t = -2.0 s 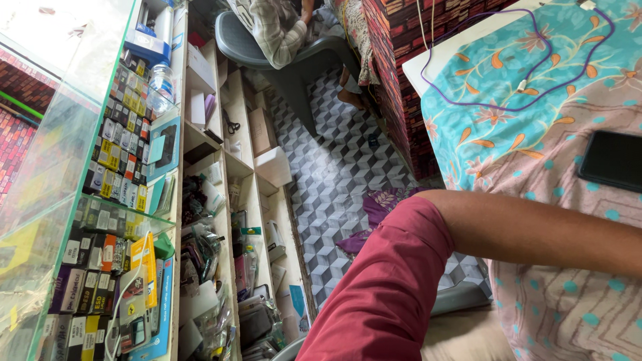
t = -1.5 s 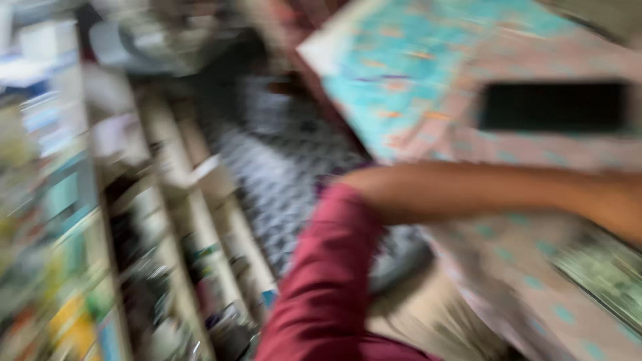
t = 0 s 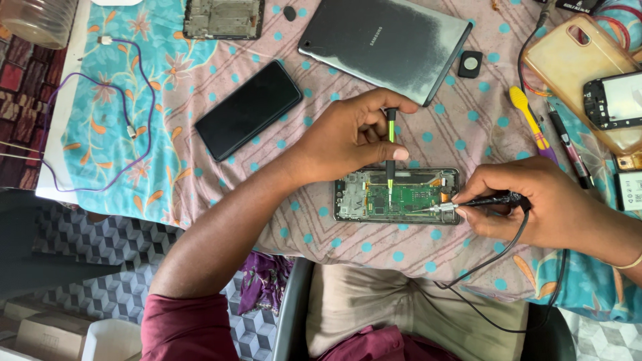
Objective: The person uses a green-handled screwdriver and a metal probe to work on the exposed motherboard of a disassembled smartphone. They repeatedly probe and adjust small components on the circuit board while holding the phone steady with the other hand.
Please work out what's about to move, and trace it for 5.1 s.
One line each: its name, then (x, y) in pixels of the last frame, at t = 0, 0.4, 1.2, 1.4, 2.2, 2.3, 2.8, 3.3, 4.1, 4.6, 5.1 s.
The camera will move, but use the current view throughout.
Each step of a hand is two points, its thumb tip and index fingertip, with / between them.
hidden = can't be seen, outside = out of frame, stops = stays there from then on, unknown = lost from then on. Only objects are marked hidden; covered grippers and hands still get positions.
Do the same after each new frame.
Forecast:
corded metal probe with black handle: (453, 206) (451, 206) (448, 208) (447, 209) (440, 232) (441, 232) (440, 232) (440, 232) (440, 235) stops
left hand: (405, 158)/(415, 110) (407, 163)/(415, 111) (405, 164)/(414, 113) (404, 165)/(413, 114) (400, 166)/(406, 114) (399, 166)/(405, 115) (399, 163)/(405, 113) (398, 162)/(403, 118) stops
right hand: (468, 224)/(463, 203) (471, 224)/(464, 205) (466, 226)/(460, 207) (467, 225)/(464, 206) (468, 247)/(459, 234) (466, 247)/(460, 235) (464, 251)/(470, 244) (464, 244)/(464, 238) (459, 249)/(464, 245) (458, 248)/(467, 247) (460, 247)/(469, 247)

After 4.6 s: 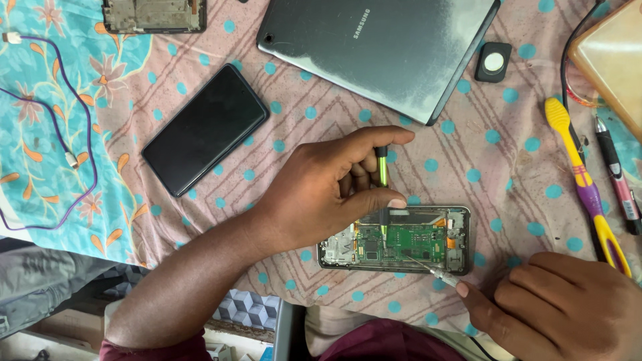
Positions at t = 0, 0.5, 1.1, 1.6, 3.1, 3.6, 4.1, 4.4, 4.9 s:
right hand: (474, 296)/(485, 300) (476, 292)/(488, 298) (477, 283)/(479, 285) (476, 281)/(473, 282) (472, 282)/(471, 285) (470, 287)/(473, 289) (480, 289)/(493, 300) (490, 287)/(491, 285) (490, 288)/(490, 287)

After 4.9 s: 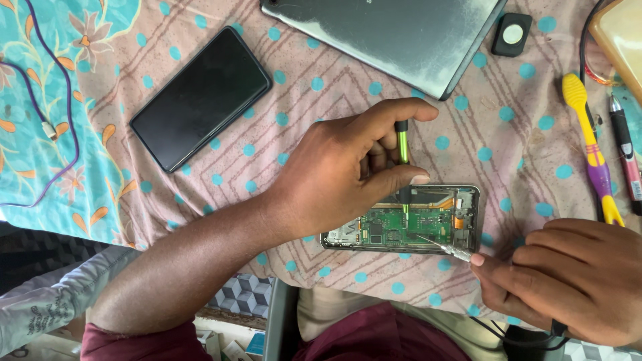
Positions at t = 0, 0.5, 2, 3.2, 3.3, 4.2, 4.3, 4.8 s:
green and black screwdriver: (403, 158) (403, 160) (403, 160) (403, 159) (403, 159) (418, 165) (443, 174) (523, 185)
corded metal probe with black handle: (463, 256) (462, 259) (463, 262) (465, 258) (464, 259) (486, 261) (510, 276) (493, 255)
left hand: (419, 179)/(428, 110) (420, 181)/(428, 113) (421, 181)/(427, 112) (421, 181)/(427, 112) (421, 181)/(427, 112) (431, 189)/(440, 120) (458, 202)/(477, 131) (529, 200)/(551, 134)
right hand: (497, 270)/(498, 269) (491, 272)/(498, 273) (490, 273)/(495, 274) (496, 271)/(501, 272) (497, 268)/(502, 271) (483, 253)/(486, 258) (472, 248)/(475, 251) (440, 238)/(441, 236)

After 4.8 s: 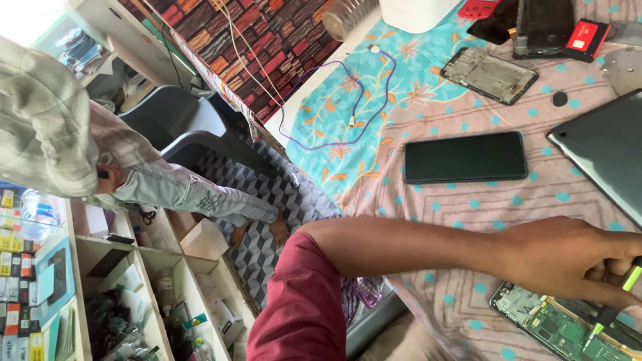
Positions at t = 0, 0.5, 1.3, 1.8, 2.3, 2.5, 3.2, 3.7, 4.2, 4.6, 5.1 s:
green and black screwdriver: (624, 293) (546, 210) stops
corded metal probe with black handle: (578, 342) (565, 321) (570, 319) (568, 317) (571, 317) (571, 317) (570, 316) (566, 316) (568, 314) stops
left hand: (628, 306)/outside (548, 235)/(585, 186) (563, 239)/(593, 189) (561, 236)/(592, 186) stops
right hand: (532, 303)/(536, 299) (582, 346)/(589, 336) (592, 350)/(601, 337) (593, 346)/(602, 335) (594, 344)/(605, 339) (592, 342)/(604, 336) (590, 343)/(599, 334) (593, 344)/(602, 339) (591, 339)/(602, 331) (588, 336)/(613, 334) (589, 338)/(601, 326)

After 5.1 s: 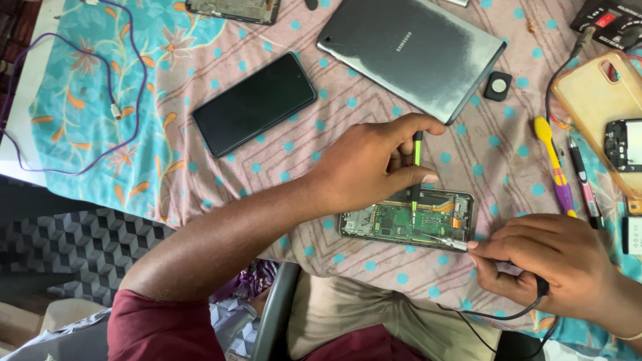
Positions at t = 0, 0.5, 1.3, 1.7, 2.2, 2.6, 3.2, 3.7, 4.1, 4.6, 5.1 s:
corded metal probe with black handle: (460, 245) (459, 245) (460, 238) (469, 222) (469, 228) (468, 227) (467, 227) (463, 231) (462, 231) (457, 235) (456, 231)
left hand: (430, 182)/(439, 129) (432, 179)/(439, 126) (432, 178)/(441, 125) (437, 176)/(443, 122) (439, 174)/(443, 118) (439, 174)/(444, 118) (439, 173)/(446, 117) (435, 172)/(438, 119) stops
right hand: (479, 261)/(483, 248) (485, 258)/(483, 247) (480, 251)/(481, 235) (490, 245)/(484, 223) (491, 249)/(486, 230) (489, 249)/(486, 230) (490, 250)/(487, 231) (489, 252)/(490, 239) (498, 256)/(488, 239) (514, 274)/(476, 242) (488, 255)/(473, 237)

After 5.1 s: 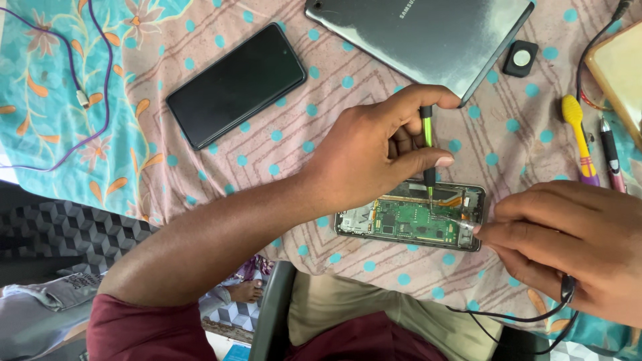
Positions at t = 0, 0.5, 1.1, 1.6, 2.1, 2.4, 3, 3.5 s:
green and black screwdriver: (428, 143) (396, 132) (397, 149) (405, 156) stops
corded metal probe with black handle: (469, 227) (457, 231) (447, 235) (440, 235) (437, 234) (434, 230) (436, 233) (432, 238)
left hand: (446, 162)/(453, 99) (421, 155)/(428, 93) (415, 177)/(426, 120) (423, 185)/(432, 127) stops
right hand: (504, 254)/(489, 235) (483, 256)/(474, 233) (477, 261)/(470, 242) (475, 261)/(455, 236) (466, 259)/(454, 234) (459, 251)/(451, 229) (456, 255)/(452, 235) (454, 262)/(451, 243)

